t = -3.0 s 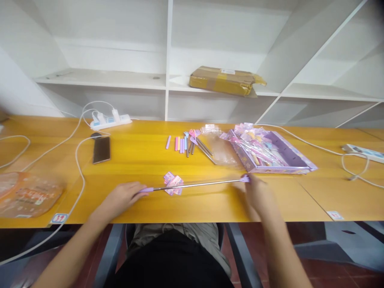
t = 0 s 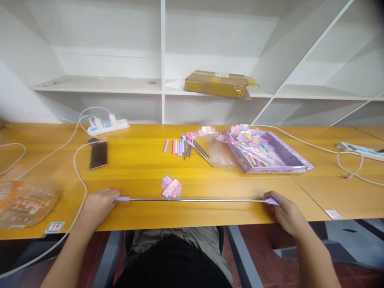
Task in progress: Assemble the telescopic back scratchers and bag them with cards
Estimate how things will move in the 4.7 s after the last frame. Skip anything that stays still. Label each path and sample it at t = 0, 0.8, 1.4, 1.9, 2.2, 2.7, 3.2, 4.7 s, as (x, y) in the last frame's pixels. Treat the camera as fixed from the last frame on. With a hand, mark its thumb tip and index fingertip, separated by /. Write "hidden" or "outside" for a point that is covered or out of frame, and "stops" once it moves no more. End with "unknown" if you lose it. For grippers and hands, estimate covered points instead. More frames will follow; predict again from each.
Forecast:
purple telescopic back scratcher: (195, 200) (192, 199) (178, 203) (177, 200) (177, 202) (177, 200) (193, 205) (184, 189)
left hand: (112, 195)/(113, 201) (118, 196)/(115, 202) (156, 202)/(158, 206) (158, 201)/(156, 205) stops
right hand: (275, 204)/(267, 200) (264, 199)/(260, 197) (202, 202)/(196, 201) (193, 202)/(191, 201) (193, 202)/(188, 198) (197, 201)/(192, 203) (272, 205)/(266, 206) (218, 187)/(215, 184)

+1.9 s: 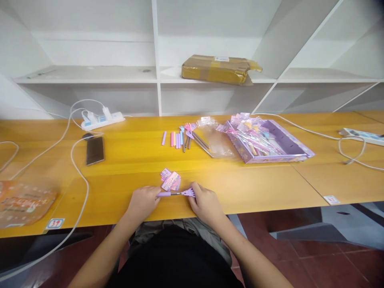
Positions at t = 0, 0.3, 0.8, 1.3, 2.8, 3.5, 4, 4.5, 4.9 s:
purple telescopic back scratcher: (176, 193) (176, 194) (176, 192) (193, 197) (183, 181) (159, 143) (159, 143) (160, 143) (159, 149)
clear plastic bag: hidden hidden hidden hidden hidden (209, 131) (214, 135) (188, 136) (167, 148)
right hand: (192, 194)/(190, 193) (192, 194)/(187, 190) (196, 192)/(191, 194) (270, 194)/(264, 194) (217, 178)/(214, 176) (207, 137)/(212, 134) (220, 138)/(222, 137) (193, 138)/(192, 139) (178, 149)/(177, 152)

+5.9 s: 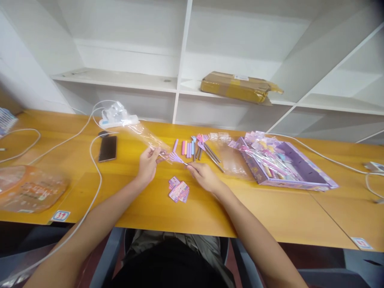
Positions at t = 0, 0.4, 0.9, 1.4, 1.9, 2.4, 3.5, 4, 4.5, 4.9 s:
purple telescopic back scratcher: (185, 163) (186, 164) (183, 164) (175, 157) (166, 152) (170, 153) (171, 149) (172, 150) (173, 149) (175, 152)
clear plastic bag: (144, 136) (146, 134) (152, 143) (147, 138) (147, 141) (166, 148) (168, 146) (170, 146) stops
left hand: (161, 147)/(160, 151) (169, 154)/(167, 155) (171, 155)/(172, 156) (168, 152)/(167, 155) (167, 152)/(166, 154) (181, 167)/(180, 166) (182, 167)/(179, 166) (184, 173)/(181, 167) (184, 174)/(184, 168) (183, 173)/(183, 171)
right hand: (187, 167)/(187, 173) (187, 166)/(184, 170) (186, 169)/(183, 158) (186, 167)/(185, 170) (188, 166)/(185, 166) (183, 172)/(184, 169) (185, 171)/(184, 171) (184, 170)/(184, 170) (182, 170)/(188, 177) (184, 168)/(187, 176)

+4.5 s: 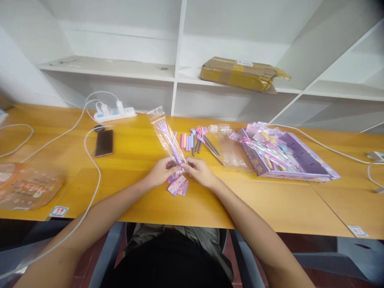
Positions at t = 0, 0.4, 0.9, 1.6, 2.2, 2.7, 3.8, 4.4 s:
purple telescopic back scratcher: (170, 143) (173, 145) (187, 163) (177, 196) (179, 203) (178, 204) (177, 210) (177, 216)
clear plastic bag: (168, 139) (170, 140) (189, 159) (177, 194) (179, 205) (178, 205) (177, 213) (175, 220)
left hand: (183, 168)/(183, 163) (181, 167)/(181, 165) (185, 183)/(184, 182) (174, 156)/(173, 150) (177, 162)/(177, 157) (176, 160)/(177, 158) (173, 156)/(173, 158) (178, 158)/(177, 160)
right hand: (180, 165)/(187, 171) (183, 163)/(185, 170) (191, 154)/(188, 158) (182, 162)/(181, 169) (191, 155)/(188, 154) (190, 157)/(188, 156) (188, 158)/(187, 153) (185, 161)/(189, 159)

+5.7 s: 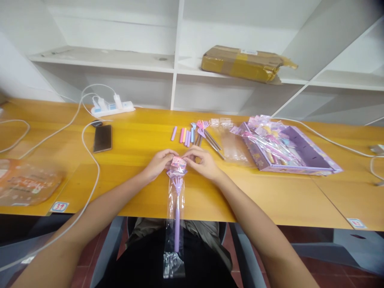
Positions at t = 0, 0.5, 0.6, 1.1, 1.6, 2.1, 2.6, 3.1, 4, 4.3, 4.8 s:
purple telescopic back scratcher: (178, 213) (177, 213) (177, 213) (173, 212) (167, 212) (172, 201) (172, 201) (172, 199) (176, 190) (183, 176) (280, 117)
clear plastic bag: (176, 218) (176, 218) (175, 218) (170, 217) (164, 217) (170, 205) (169, 205) (170, 203) (174, 194) (181, 176) (282, 111)
small pink printed card: (178, 164) (178, 165) (178, 165) (176, 168) (176, 168) (180, 159) (177, 157) (176, 155) (172, 149) (171, 141) (296, 84)
left hand: (178, 155)/(177, 157) (177, 155)/(177, 157) (177, 155)/(177, 156) (176, 155)/(177, 155) (177, 154)/(177, 155) (183, 164)/(180, 158) (184, 164)/(182, 158) (180, 157)/(179, 158) (171, 150)/(172, 150) (164, 145)/(165, 142) (169, 147)/(171, 146)
right hand: (183, 159)/(182, 159) (184, 160)/(180, 160) (184, 160)/(179, 161) (184, 165)/(178, 164) (184, 164)/(176, 163) (187, 156)/(180, 151) (186, 160)/(180, 162) (186, 161)/(178, 162) (181, 164)/(183, 171) (176, 171)/(176, 172) (272, 123)/(269, 124)

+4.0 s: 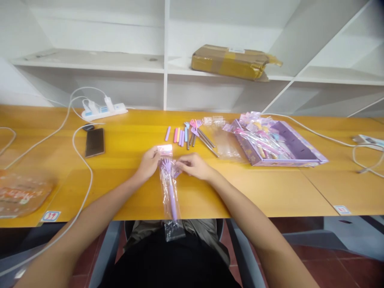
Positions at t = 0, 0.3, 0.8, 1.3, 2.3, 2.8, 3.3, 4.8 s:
purple telescopic back scratcher: (171, 190) (178, 176) (268, 114) (261, 136) hidden hidden hidden hidden
clear plastic bag: (170, 194) (176, 176) (270, 108) (259, 133) hidden hidden hidden hidden
small pink printed card: (164, 150) (161, 142) (279, 83) (253, 115) stops
purple handle sleeve: (168, 134) (168, 134) (168, 134) (168, 134) (165, 140) (174, 156) (170, 156) (167, 155)
metal telescopic rod with purple claw: hidden hidden hidden hidden (212, 130) (204, 139) (203, 145) (197, 146)
left hand: (165, 151)/(166, 151) (158, 146)/(159, 143) (162, 148)/(165, 147) (163, 150)/(166, 150) (161, 145)/(161, 144) (168, 159)/(166, 165) (166, 159)/(168, 159) (164, 157)/(167, 157)
right hand: (175, 165)/(177, 171) (170, 171)/(171, 172) (261, 120)/(259, 121) (262, 133)/(263, 126) (208, 138)/(206, 131) (199, 135)/(195, 143) (203, 134)/(197, 145) (218, 133)/(200, 140)

